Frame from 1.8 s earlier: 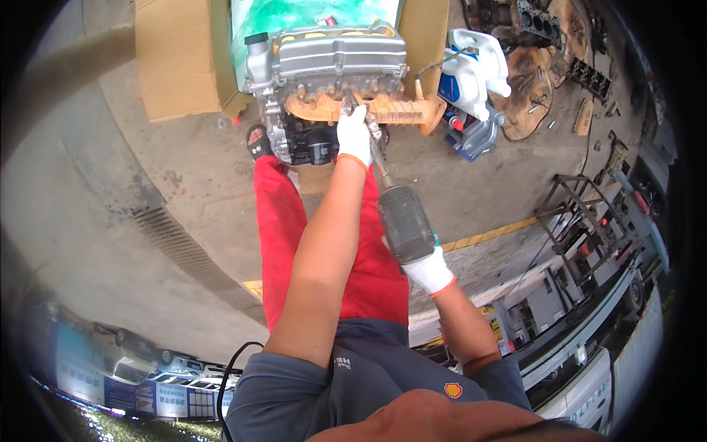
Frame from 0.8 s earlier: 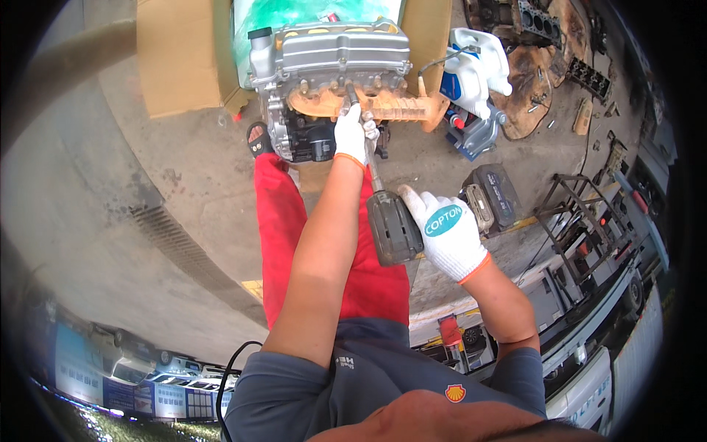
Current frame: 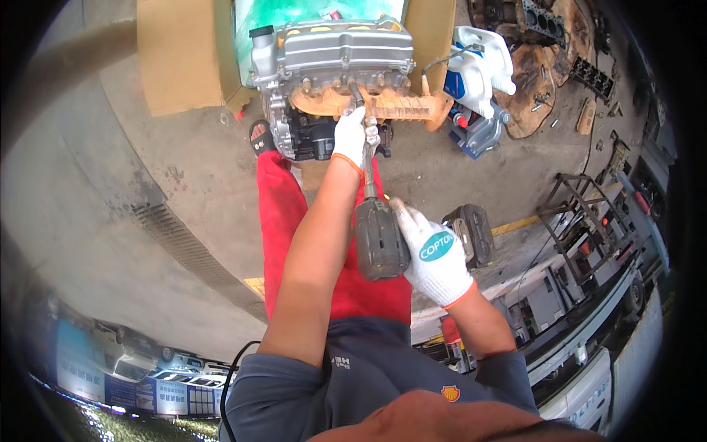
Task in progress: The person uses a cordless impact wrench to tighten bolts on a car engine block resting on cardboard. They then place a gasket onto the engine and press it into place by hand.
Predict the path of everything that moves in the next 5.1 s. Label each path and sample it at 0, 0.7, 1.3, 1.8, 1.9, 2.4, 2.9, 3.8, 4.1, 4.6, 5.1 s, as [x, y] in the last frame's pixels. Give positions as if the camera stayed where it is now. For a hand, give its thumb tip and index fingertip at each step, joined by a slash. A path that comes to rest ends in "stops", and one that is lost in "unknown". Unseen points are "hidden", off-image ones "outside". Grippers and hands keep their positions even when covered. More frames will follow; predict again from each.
cordless impact wrench with extension bar: [382, 236] [369, 229] [372, 232] [360, 235] [361, 234] [380, 229] [384, 235] [365, 237] [404, 230] [453, 318] [492, 226]
left hand: [362, 106]/[360, 106] [355, 101]/[350, 104] [344, 101]/[340, 103] [339, 104]/[341, 111] [337, 104]/[340, 112] [345, 100]/[344, 101] [341, 101]/[340, 105] [343, 98]/[343, 103] [347, 97]/[344, 101] [390, 155]/[372, 126] [497, 299]/[498, 286]
right hand: [409, 251]/[400, 198] [381, 251]/[382, 194] [380, 247]/[387, 194] [396, 239]/[380, 195] [400, 234]/[381, 193] [414, 221]/[392, 186] [405, 232]/[389, 190] [391, 238]/[380, 190] [402, 234]/[406, 190] [398, 290]/[408, 259] [444, 238]/[464, 227]

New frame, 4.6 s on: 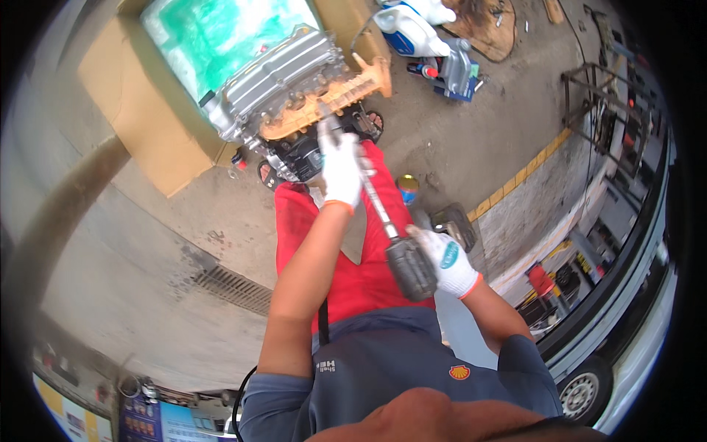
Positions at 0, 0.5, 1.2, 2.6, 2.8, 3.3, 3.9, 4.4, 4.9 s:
cordless impact wrench with extension bar: [412, 265] [475, 166] [461, 144] stops
left hand: [350, 139]/[327, 123] [530, 232]/[528, 217] [477, 125]/[474, 119] [410, 122]/[391, 120] [479, 63]/[460, 57] [557, 71]/[543, 55] [558, 49]/[548, 41] [529, 24]/[520, 15] [522, 10]/outside
right hand: [415, 259]/[409, 226] [469, 192]/[485, 172] [468, 151]/[468, 139] [504, 245]/[499, 242] [520, 232]/[514, 231] [564, 181]/[556, 184] [599, 106]/[595, 105] [585, 52]/[581, 47] [580, 30]/[576, 23]

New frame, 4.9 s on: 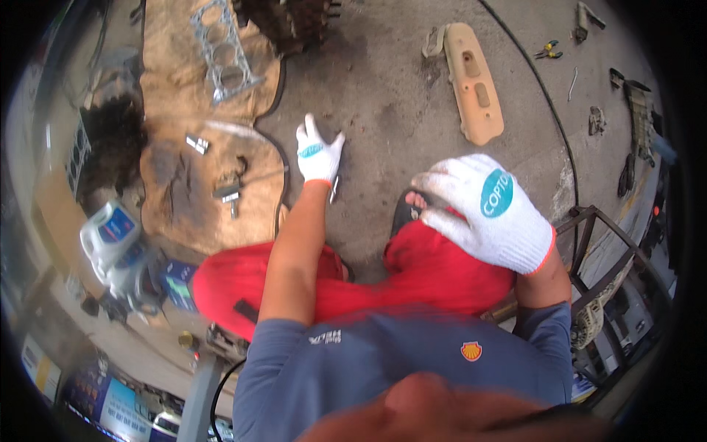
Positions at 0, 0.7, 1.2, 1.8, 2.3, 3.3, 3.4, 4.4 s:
handful of small bolts: hidden hidden [345, 130] [299, 155] [331, 134] [323, 147] hidden hidden
left hand: [343, 140]/[311, 118] [361, 129]/[358, 116] [345, 119]/[341, 112] [301, 167]/[293, 151] [318, 134]/[312, 127] [314, 120]/[321, 144] [323, 128]/[322, 157] [286, 347]/[298, 316]
right hand: [435, 226]/[427, 195] [438, 253]/[432, 223] [444, 244]/[437, 213] [353, 73]/[343, 61] [327, 117]/[319, 117] [396, 111]/[393, 94] [437, 95]/[444, 77] [539, 110]/[548, 92]

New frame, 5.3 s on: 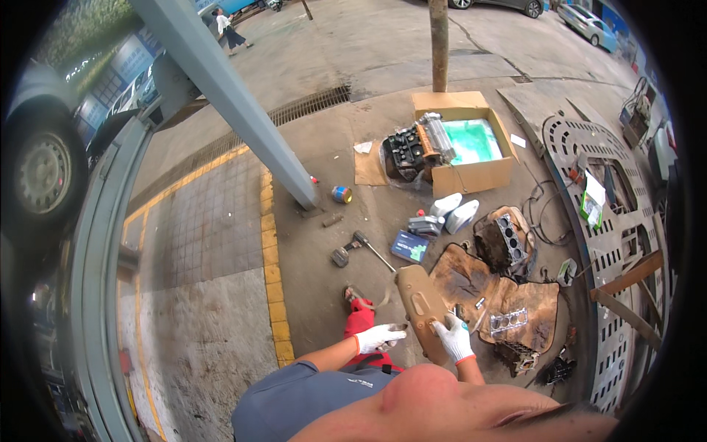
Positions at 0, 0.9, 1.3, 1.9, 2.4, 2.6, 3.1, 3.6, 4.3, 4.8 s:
tan slotted manifold heat shield (gasket): [424, 311] [274, 163] [306, 115] [323, 79] [351, 62] [355, 49] [374, 54] [386, 71] [402, 83] [397, 77]
left hand: [404, 333]/[403, 334] [291, 192]/[294, 195] [313, 135]/[316, 139] [337, 91]/[340, 104] [347, 71]/[351, 77] [354, 58]/[353, 63] [369, 67]/[373, 71] [379, 85]/[383, 89] [391, 97]/[396, 97] [389, 89]/[394, 90]
right hand: [435, 325]/[443, 320] [294, 161]/[300, 161] [327, 110]/[330, 112] [348, 74]/[349, 77] [368, 40]/[369, 40] [397, 57]/[396, 60] [374, 68]/[367, 65] [385, 97]/[380, 91] [400, 105]/[394, 103] [393, 112]/[390, 113]

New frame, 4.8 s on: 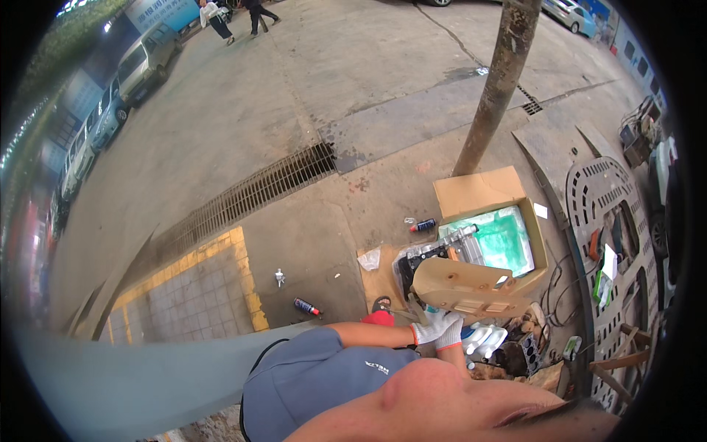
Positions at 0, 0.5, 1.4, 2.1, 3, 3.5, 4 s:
tan slotted manifold heat shield (gasket): [471, 290] [487, 333] [448, 333] [442, 289] [445, 274] [448, 275] [452, 274]
handful of small bolts: hidden hidden [451, 388] [468, 372] hidden hidden hidden
left hand: [457, 316]/[461, 309] [473, 356]/[475, 352] [438, 341]/[434, 348] [435, 290]/[431, 295] [439, 265]/[438, 268] [442, 268]/[440, 272] [446, 266]/[443, 270]
right hand: [445, 310]/[436, 301] [464, 338]/[456, 329] [458, 388]/[454, 383] [477, 369]/[475, 363] [476, 329]/[470, 327] [469, 308]/[464, 305] [461, 306]/[458, 306]

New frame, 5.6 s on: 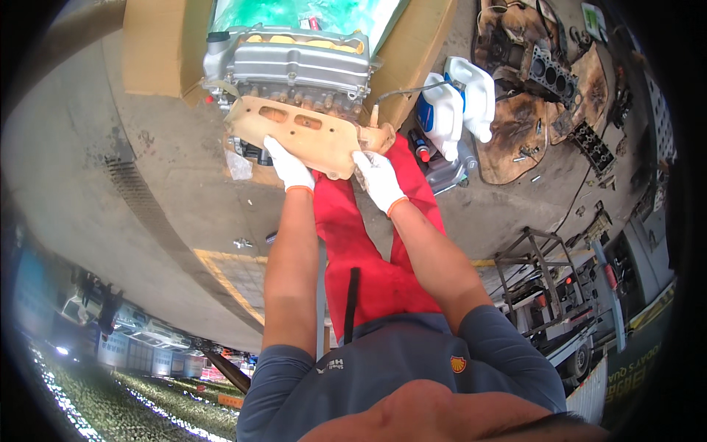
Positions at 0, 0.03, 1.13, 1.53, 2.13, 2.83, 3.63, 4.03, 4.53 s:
left hand: [268, 138]/[278, 128] [269, 138]/[278, 129] [272, 137]/[285, 140] [275, 136]/[282, 144] [227, 112]/[232, 110] [221, 111]/[232, 111] [222, 115]/[233, 117] [224, 116]/[241, 121] [225, 115]/[242, 121]
right hand: [354, 154]/[352, 164] [355, 152]/[353, 161] [363, 136]/[365, 136] [364, 138]/[367, 139] [361, 144]/[370, 157] [357, 148]/[368, 163] [361, 143]/[366, 155] stops

